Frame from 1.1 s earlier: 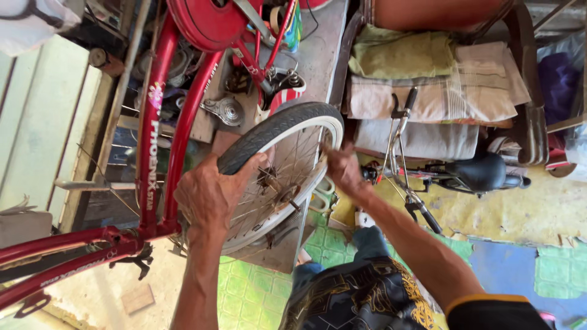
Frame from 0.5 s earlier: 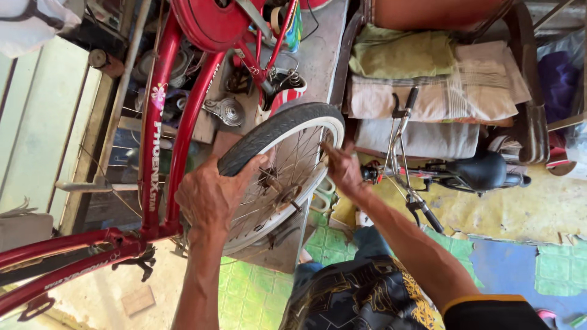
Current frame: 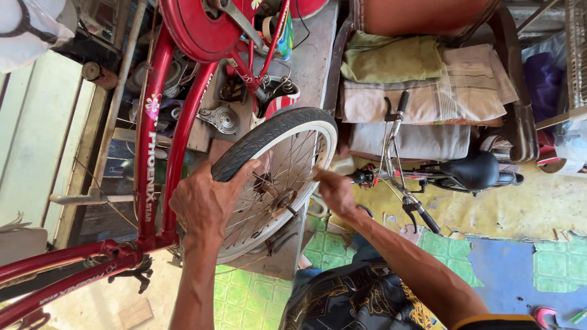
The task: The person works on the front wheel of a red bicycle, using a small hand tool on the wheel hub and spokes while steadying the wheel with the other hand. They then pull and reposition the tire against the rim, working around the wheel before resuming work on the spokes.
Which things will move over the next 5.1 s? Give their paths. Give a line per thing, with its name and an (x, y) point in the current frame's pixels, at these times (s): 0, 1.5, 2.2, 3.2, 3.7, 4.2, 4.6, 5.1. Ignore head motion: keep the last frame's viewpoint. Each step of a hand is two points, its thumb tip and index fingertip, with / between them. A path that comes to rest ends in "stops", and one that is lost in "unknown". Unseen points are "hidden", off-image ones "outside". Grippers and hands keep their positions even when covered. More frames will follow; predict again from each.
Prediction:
small brown hand tool: (317, 172) (313, 185) (313, 164) (298, 170) (294, 170) (282, 182) (289, 153) (295, 148)
left hand: (258, 167)/(219, 182) (267, 172)/(227, 181) (269, 167)/(227, 178) (281, 156)/(244, 170) (285, 158)/(249, 174) (277, 147)/(246, 160) (278, 143)/(245, 150) (288, 139)/(255, 151)
right hand: (325, 164)/(317, 152) (317, 186)/(304, 174) (314, 184)/(296, 173) (302, 175)/(292, 164) (284, 171)/(288, 174) (298, 180)/(279, 168) (309, 164)/(277, 160) (311, 165)/(284, 161)

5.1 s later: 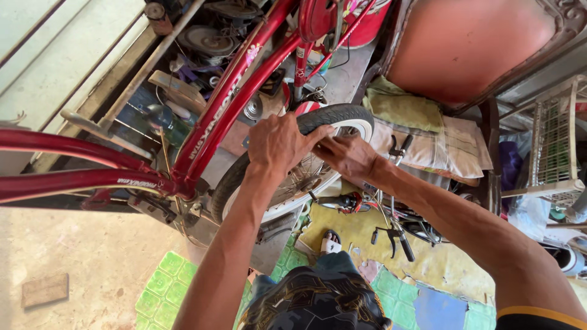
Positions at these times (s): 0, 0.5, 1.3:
bicycle wheel with black tire and white rim: (292, 167) (291, 166) (301, 185)
small brown hand tool: (320, 147) (336, 158) (355, 198)
left hand: (332, 131)/(291, 135) (323, 134)/(285, 139) (331, 176)/(302, 166)
right hand: (328, 167)/(307, 155) (339, 164)/(333, 154) (351, 196)/(346, 191)

